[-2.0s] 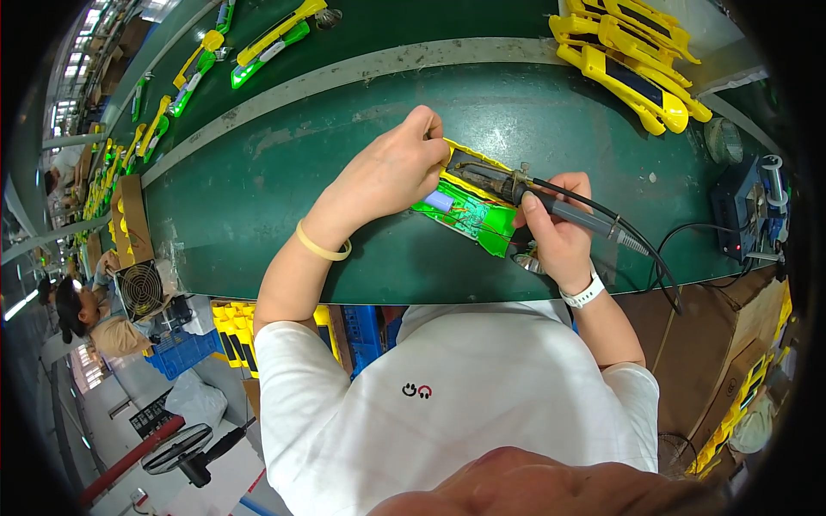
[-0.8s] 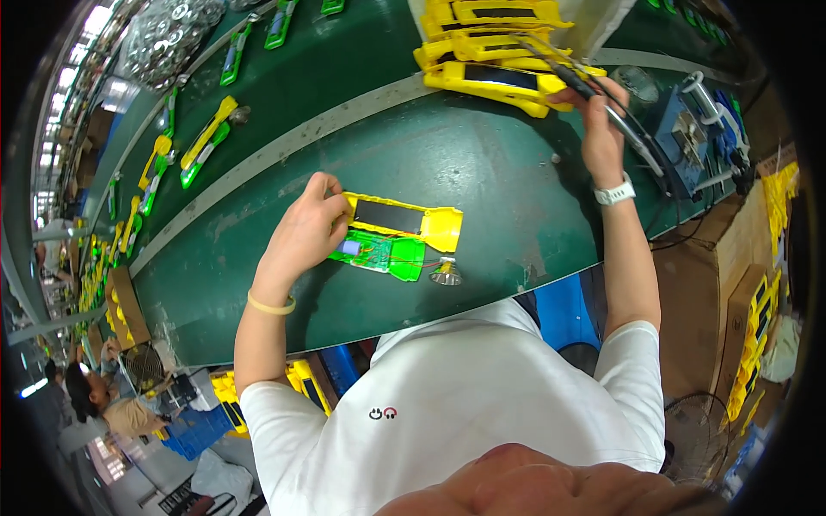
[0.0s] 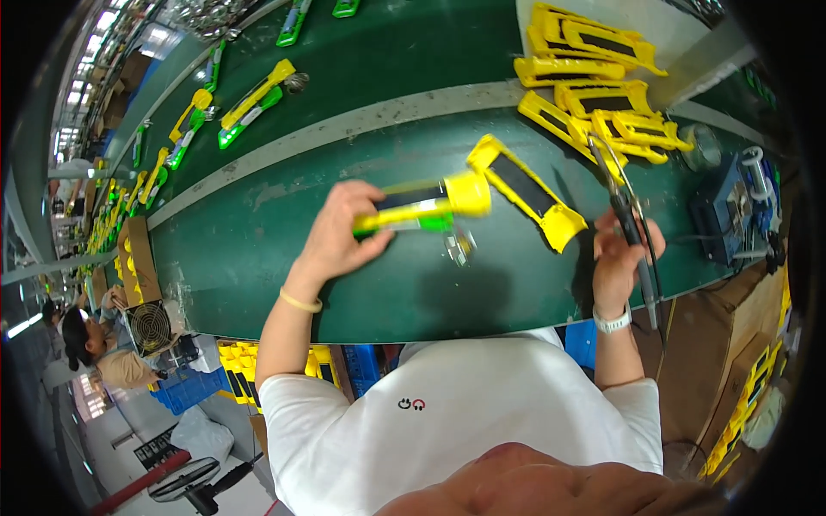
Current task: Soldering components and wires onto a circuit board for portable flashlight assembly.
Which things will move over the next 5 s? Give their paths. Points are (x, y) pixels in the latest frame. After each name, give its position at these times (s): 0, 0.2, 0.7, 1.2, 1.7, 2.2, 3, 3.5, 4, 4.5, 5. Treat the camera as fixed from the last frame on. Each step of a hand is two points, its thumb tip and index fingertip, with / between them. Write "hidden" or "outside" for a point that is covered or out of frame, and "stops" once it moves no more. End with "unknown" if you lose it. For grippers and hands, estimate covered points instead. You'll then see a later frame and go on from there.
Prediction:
soldering iron with solder feeder: (627, 219) (605, 233) (601, 230) (578, 206) (592, 256) (564, 266) (560, 261) (570, 258) (576, 257) (570, 269) (562, 265)
yellow flashlight cover with solar panel: (419, 203) (354, 61) (347, 64) stops
green flashlight body with circuit board: (410, 223) (352, 84) stops
yellow flashlight cover with solar panel: (525, 190) (528, 173) (523, 161) (487, 185) (478, 197) stops
green flashlight body with circuit board: (346, 6) (346, 6) outside (459, 228) (467, 242) (475, 235) stops
left hand: (387, 227)/(374, 209) (348, 107)/(331, 88) (367, 3)/outside (417, 232)/(429, 193) (459, 255)/(467, 244) (451, 251)/(455, 245) (452, 248)/(456, 244) (453, 248)/(456, 243) (433, 243)/(427, 232) (451, 254)/(468, 246) (454, 259)/(467, 248)
right hand: (638, 252)/(638, 215) (610, 251)/(609, 217) (604, 246)/(603, 219) (594, 217)/(580, 197) (599, 256)/(605, 241) (552, 264)/(570, 254) (549, 262)/(566, 250) (566, 256)/(580, 246) (572, 257)/(585, 246) (563, 268)/(579, 259) (549, 264)/(568, 255)

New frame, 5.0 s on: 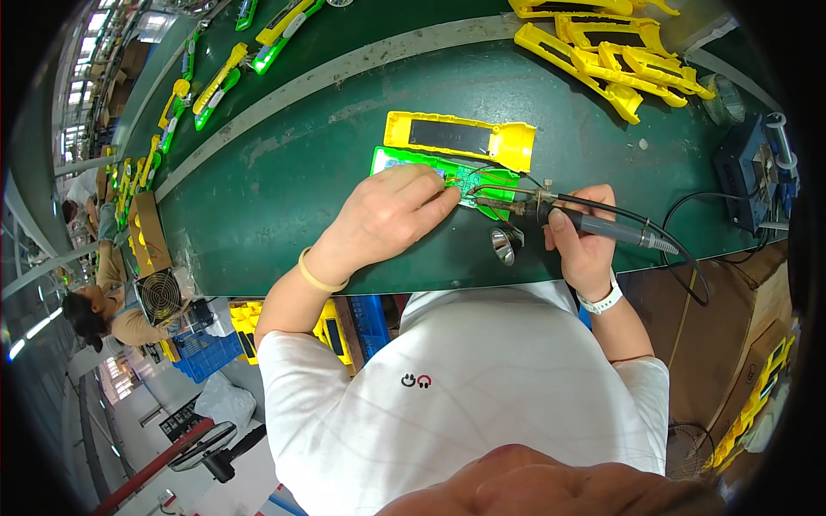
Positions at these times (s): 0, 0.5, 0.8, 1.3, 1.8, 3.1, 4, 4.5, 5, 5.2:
soldering iron with solder feeder: (564, 217) (610, 209) (633, 196) (623, 158) (590, 155) (597, 140) (561, 150) (544, 153) (538, 151) (539, 147)
yellow flashlight cover with solar panel: (457, 138) (457, 138) (457, 138) (457, 138) (472, 131) (491, 143) (483, 140) (475, 136) stops
left hand: (436, 208)/(450, 195) (469, 189)/(461, 170) (476, 170)/(475, 160) (476, 145)/(477, 138) (477, 152)/(484, 146) (493, 164)/(500, 157) (449, 137)/(446, 117) (435, 135)/(438, 129) (440, 129)/(438, 131) (439, 128)/(438, 130)
right hand: (548, 215)/(571, 205) (610, 207)/(618, 198) (645, 193)/(641, 188) (631, 151)/(638, 147) (575, 153)/(591, 146) (590, 134)/(594, 125) (548, 146)/(565, 136) (531, 151)/(551, 139) (522, 153)/(543, 142) (524, 148)/(543, 140)

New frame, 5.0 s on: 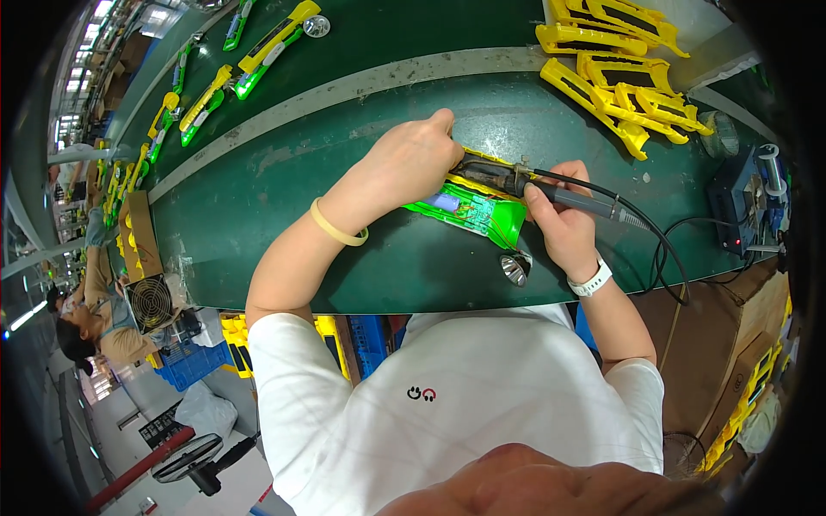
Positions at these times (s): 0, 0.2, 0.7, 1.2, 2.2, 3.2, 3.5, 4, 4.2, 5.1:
soldering iron with solder feeder: (541, 191) (542, 187) (627, 194) (542, 189) (707, 156) (647, 201) (637, 187) (630, 198) (630, 200) (632, 224)
yellow flashlight cover with solar panel: (478, 172) (480, 170) (504, 183) (482, 180) (517, 189) (464, 217) (413, 107) (408, 22) stops
green flashlight body with circuit board: (463, 210) (463, 210) (463, 210) (463, 210) (463, 210) (462, 228) (435, 154) (374, 32) stops
yellow flashlight cover with solar panel: (594, 106) (594, 106) (594, 106) (594, 106) (613, 119) (566, 151) (562, 141) (553, 148) (553, 147) (488, 150)
green flashlight body with circuit board: hidden hidden hidden hidden hidden outside outside outside outside (493, 202)
left hand: (443, 162)/(442, 164) (442, 161)/(441, 162) (440, 163)/(442, 162) (446, 162)/(445, 163) (444, 163)/(443, 161) (438, 225)/(444, 185) (403, 163)/(395, 134) outside outside (474, 212)/(484, 198)
right hand: (525, 192)/(546, 182) (527, 188)/(546, 179) (629, 192)/(634, 185) (530, 187)/(545, 179) (716, 171)/(699, 146) (660, 211)/(651, 187) (650, 197)/(639, 173) (644, 214)/(636, 195) (642, 216)/(635, 193) (643, 227)/(642, 209)

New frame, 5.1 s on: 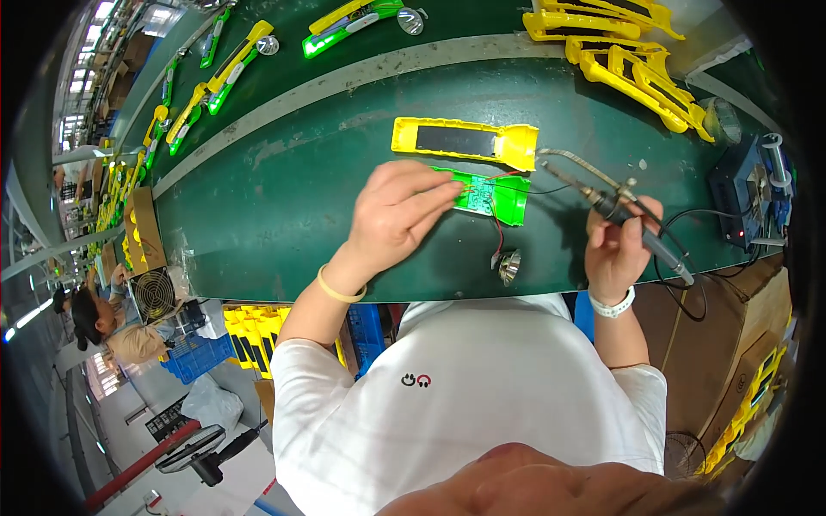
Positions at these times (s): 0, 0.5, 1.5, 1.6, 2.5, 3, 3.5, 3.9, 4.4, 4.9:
soldering iron with solder feeder: (619, 217) (578, 222) (574, 219) (581, 218) (587, 234) (577, 238) (621, 192) (612, 136) (616, 155) (609, 178)
left hand: (446, 205)/(454, 190) (461, 204)/(463, 195) (463, 201)/(461, 193) (462, 200)/(459, 193) (453, 213)/(468, 199) (455, 214)/(471, 199) (466, 215)/(480, 190) (502, 181)/(500, 163) (481, 164)/(486, 157) (495, 166)/(491, 159)
right hand: (630, 220)/(631, 200) (572, 219)/(591, 210) (565, 216)/(584, 206) (574, 214)/(590, 205) (577, 229)/(596, 218) (557, 235)/(583, 225) (640, 208)/(634, 183) (623, 139)/(615, 120) (616, 153)/(619, 144) (598, 175)/(614, 167)

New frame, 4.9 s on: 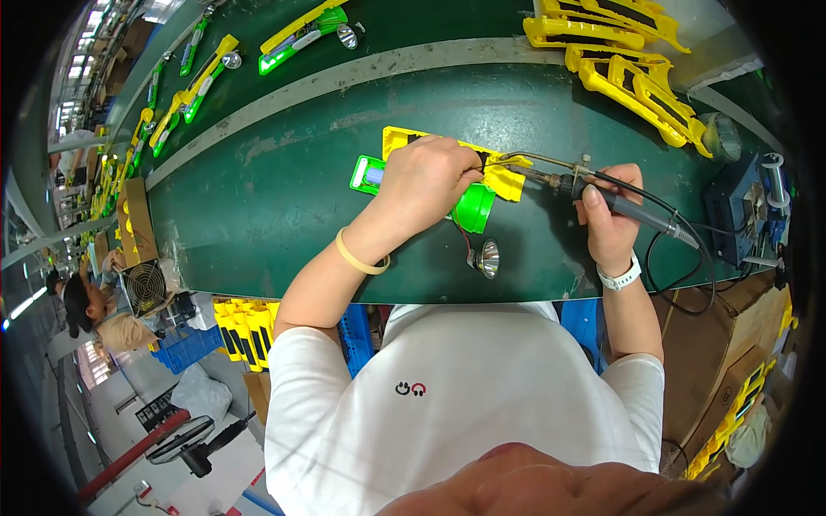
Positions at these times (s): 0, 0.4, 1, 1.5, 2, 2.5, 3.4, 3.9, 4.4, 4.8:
soldering iron with solder feeder: (594, 193) (607, 188) (604, 195) (591, 199) (588, 190) (588, 189) (591, 168) (588, 172) (570, 180) (533, 179)
yellow flashlight cover with solar panel: (453, 157) (464, 155) (465, 158) (467, 157) (469, 157) (473, 157) (486, 169) (490, 173) (485, 166) (461, 156)
left hand: (474, 176)/(471, 168) (480, 176)/(480, 171) (477, 178)/(483, 170) (478, 179)/(488, 169) (483, 174)/(486, 166) (487, 170)/(489, 163) (500, 180)/(500, 174) (493, 187)/(483, 173) (434, 158)/(437, 152) (428, 157)/(432, 151)
right hand: (582, 191)/(600, 182) (605, 185)/(618, 177) (599, 195)/(613, 185) (578, 197)/(597, 189) (570, 191)/(589, 181) (567, 188)/(587, 179) (585, 162)/(587, 151) (586, 168)/(587, 156) (558, 179)/(574, 170) (517, 181)/(534, 170)

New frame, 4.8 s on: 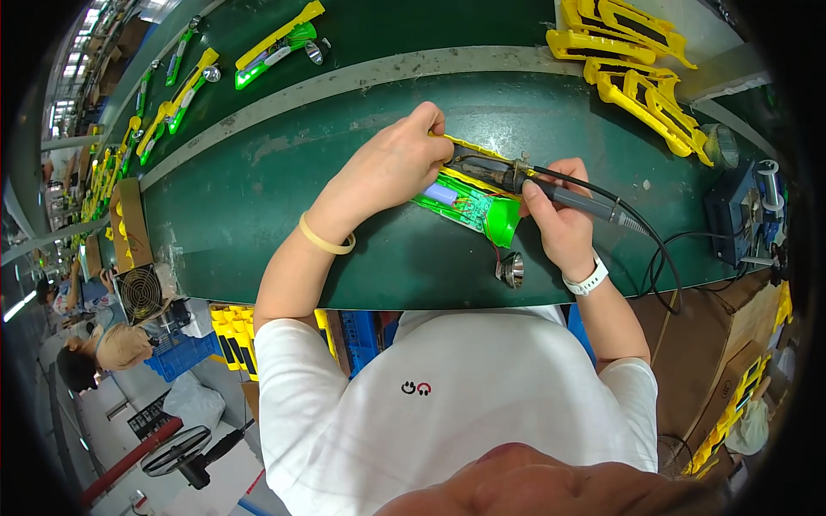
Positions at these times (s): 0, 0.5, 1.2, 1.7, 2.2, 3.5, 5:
soldering iron with solder feeder: (542, 188) (568, 192) (731, 205) (636, 197) (626, 186) (626, 234) (594, 228)
yellow flashlight cover with solar panel: (475, 165) (495, 169) (519, 181) (487, 208) outside stops
green flashlight body with circuit board: (460, 204) (460, 204) (460, 204) (472, 234) (393, 6) stops
yellow flashlight cover with solar panel: (649, 111) (649, 111) (680, 155) (569, 137) (545, 127) (500, 155) (500, 155)
green flashlight body with circuit board: hidden hidden outside outside outside (485, 199) (493, 196)
left hand: (434, 164)/(439, 159) (440, 161)/(444, 156) (438, 155)/(440, 146) (426, 226)/(440, 198) outside (488, 217)/(497, 206) (482, 205)/(483, 199)
right hand: (526, 190)/(543, 179) (569, 187)/(578, 179) (731, 215)/(731, 195) (640, 207)/(638, 181) (638, 209)/(631, 181) (634, 240)/(632, 217) (586, 226)/(602, 216)

